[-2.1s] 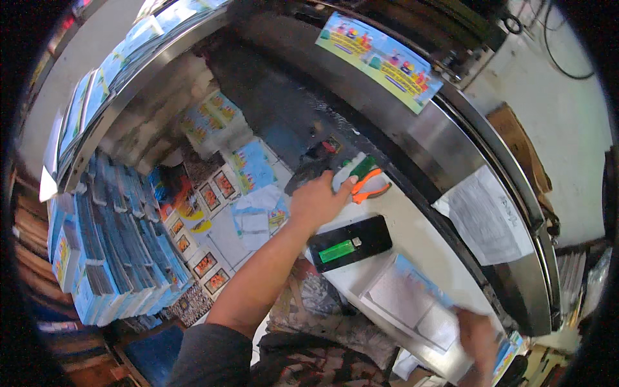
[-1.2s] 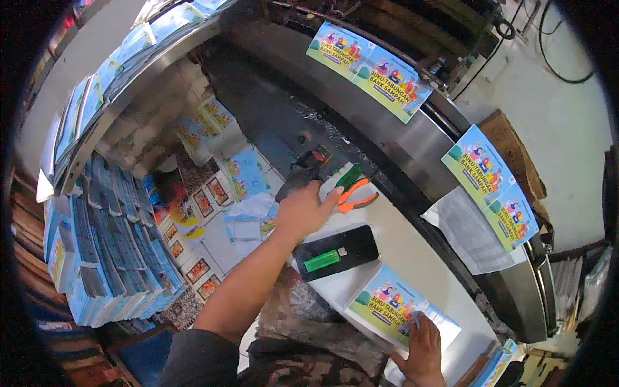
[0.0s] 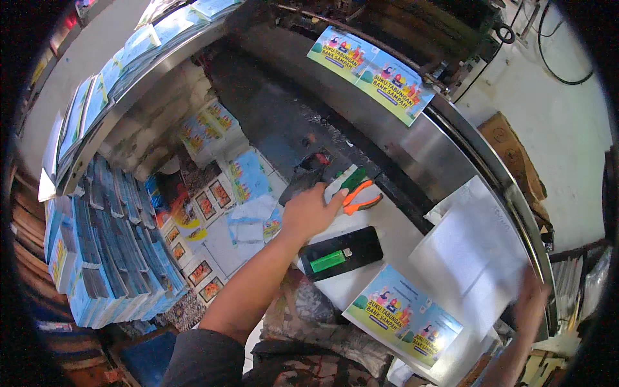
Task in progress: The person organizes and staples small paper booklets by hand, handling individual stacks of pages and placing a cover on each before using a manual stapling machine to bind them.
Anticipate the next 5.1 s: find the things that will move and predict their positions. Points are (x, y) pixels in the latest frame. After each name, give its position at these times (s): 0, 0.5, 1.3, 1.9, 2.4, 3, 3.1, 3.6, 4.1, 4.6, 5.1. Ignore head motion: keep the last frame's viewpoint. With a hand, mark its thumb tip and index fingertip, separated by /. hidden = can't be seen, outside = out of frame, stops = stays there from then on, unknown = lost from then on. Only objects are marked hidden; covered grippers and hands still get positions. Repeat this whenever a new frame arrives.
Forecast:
blue illustrated booklet: (474, 266) (371, 73) (371, 73) (371, 73) (371, 73) hidden hidden hidden hidden hidden hidden
blue illustrated booklet: (406, 317) (406, 317) (409, 306) (499, 182) (373, 73) (373, 73) (373, 73) (373, 73) hidden hidden hidden
blue illustrated booklet: hidden hidden hidden (410, 310) (404, 308) (531, 202) (573, 150) (371, 74) stops
blue illustrated booklet: hidden hidden hidden hidden hidden (410, 313) (410, 313) (402, 306) (403, 311) (510, 168) (492, 188)
right hand: (524, 286)/(526, 273) (468, 277)/(465, 261) (409, 355)/(420, 328) (506, 238)/(499, 214) (399, 351)/(414, 322) (558, 259)/(560, 241) (566, 228)/(571, 201) (410, 337)/(427, 306) (434, 333)/(437, 318) (527, 213)/(525, 189) (402, 351)/(420, 320)

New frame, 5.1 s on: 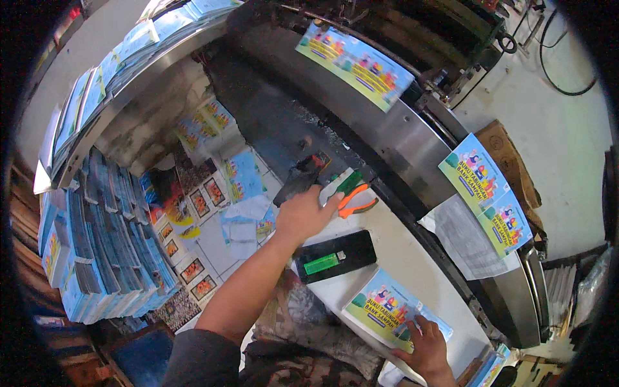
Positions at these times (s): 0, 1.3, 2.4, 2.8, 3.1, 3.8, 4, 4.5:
blue illustrated booklet: (486, 195) (486, 195) (365, 79) (354, 221) (423, 267) (520, 173) (487, 196) (487, 196)
blue illustrated booklet: (399, 312) (513, 180) (510, 194) stops
left hand: (340, 198)/(317, 200) (338, 198)/(317, 199) (356, 87)/(357, 100) (369, 273)/(375, 254) (409, 373)/(422, 343) (315, 190)/(304, 183) (315, 188)/(305, 187) (314, 183)/(301, 193)
right hand: (393, 354)/(411, 324) (541, 226)/(545, 207) (464, 289)/(469, 277) (439, 339)/(465, 314) (423, 350)/(430, 318) (529, 220)/(532, 193) (471, 254)/(470, 240) (384, 359)/(402, 330)

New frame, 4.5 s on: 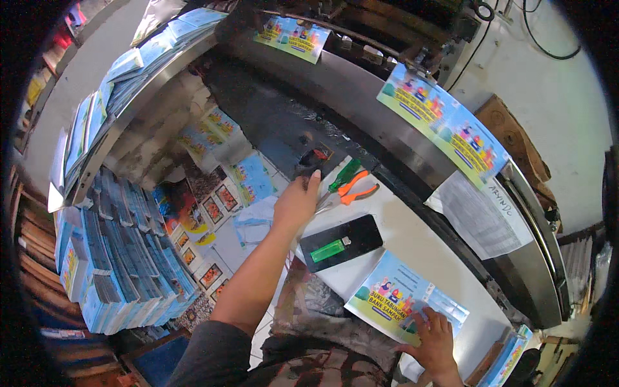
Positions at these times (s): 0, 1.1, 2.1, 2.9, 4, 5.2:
blue illustrated booklet: (406, 302) (448, 272) (477, 155) (477, 155) hidden hidden
blue illustrated booklet: hidden (402, 306) (407, 298) (531, 176) (369, 72) (369, 72)
blue illustrated booklet: hidden hidden hidden (413, 301) (408, 296) (357, 65)
right hand: (400, 348)/(417, 317) (506, 294)/(506, 285) (411, 338)/(426, 306) (570, 233)/(574, 211) (414, 335)/(427, 305) (411, 334)/(428, 298)

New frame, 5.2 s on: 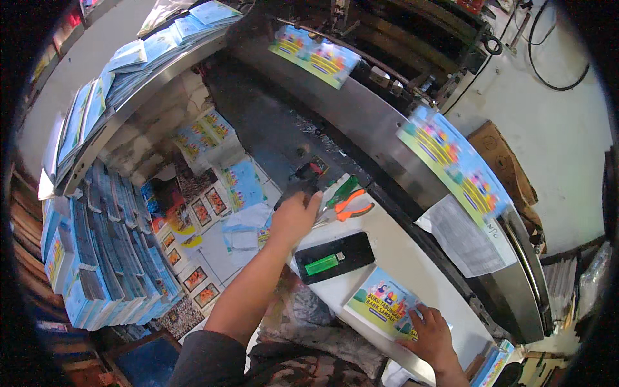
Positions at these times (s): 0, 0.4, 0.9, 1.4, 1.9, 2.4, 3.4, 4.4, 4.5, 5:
blue illustrated booklet: (395, 310) (395, 309) (576, 168) (362, 86) (362, 86) (362, 86) hidden hidden hidden hidden
blue illustrated booklet: hidden hidden (400, 312) (400, 312) (398, 308) (559, 153) (364, 88) stops
blue illustrated booklet: hidden hidden hidden hidden hidden (398, 311) (396, 307) (486, 200) stops
right hand: (397, 345)/(414, 311) (403, 344)/(414, 315) (559, 229)/(565, 205) (427, 312)/(438, 288) (406, 343)/(417, 317) (559, 222)/(565, 193) (399, 344)/(416, 312) (467, 256)/(472, 240) (422, 301)/(433, 277) (377, 352)/(397, 329)

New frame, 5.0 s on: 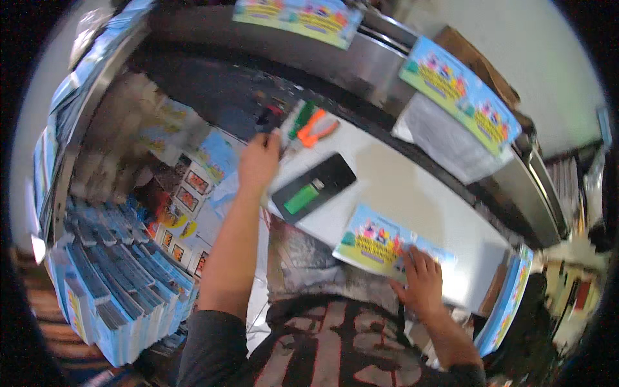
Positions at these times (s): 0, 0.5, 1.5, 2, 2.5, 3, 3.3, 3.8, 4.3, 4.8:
blue illustrated booklet: (395, 250) (395, 260) (297, 11) stops
thick stack of blue booklets: (507, 302) (507, 302) (507, 302) (507, 302) (507, 302) (507, 302) (507, 302) (500, 301) (503, 302) (477, 252)
left hand: (276, 133)/(270, 143) (282, 134)/(276, 144) (281, 132)/(274, 145) (281, 130)/(275, 142) (284, 130)/(278, 142) (281, 128)/(276, 138) (269, 137)/(267, 141) (396, 168)/(394, 155) (461, 289)/(462, 281) (452, 251)/(450, 235)
right hand: (392, 284)/(406, 254) (446, 262)/(442, 252) (431, 162)/(433, 146) (420, 164)/(425, 165) (421, 164)/(425, 166) (423, 166)/(427, 162) (428, 224)/(443, 200) (489, 355)/(483, 343) (484, 343)/(485, 333) (423, 318)/(446, 296)

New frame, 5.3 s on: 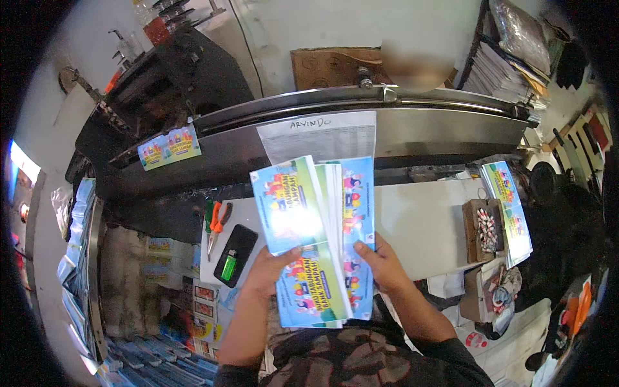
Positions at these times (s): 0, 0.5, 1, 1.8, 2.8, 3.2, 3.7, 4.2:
thick stack of blue booklets: (314, 240) (330, 200) (333, 232) (261, 210) (316, 211) (306, 217) (324, 213) (292, 242)
left hand: (300, 251)/(298, 237) (259, 200)/(255, 170) (341, 259)/(332, 210) (303, 271)/(274, 229) (314, 259)/(298, 228) (320, 259)/(285, 209) (326, 263)/(307, 225) (304, 258)/(289, 229)
right hand: (357, 243)/(354, 232) (416, 259)/(415, 237) (357, 252)/(353, 215) (324, 260)/(333, 214) (338, 261)/(352, 143) (283, 295)/(257, 176) (393, 246)/(372, 149) (327, 269)/(335, 184)

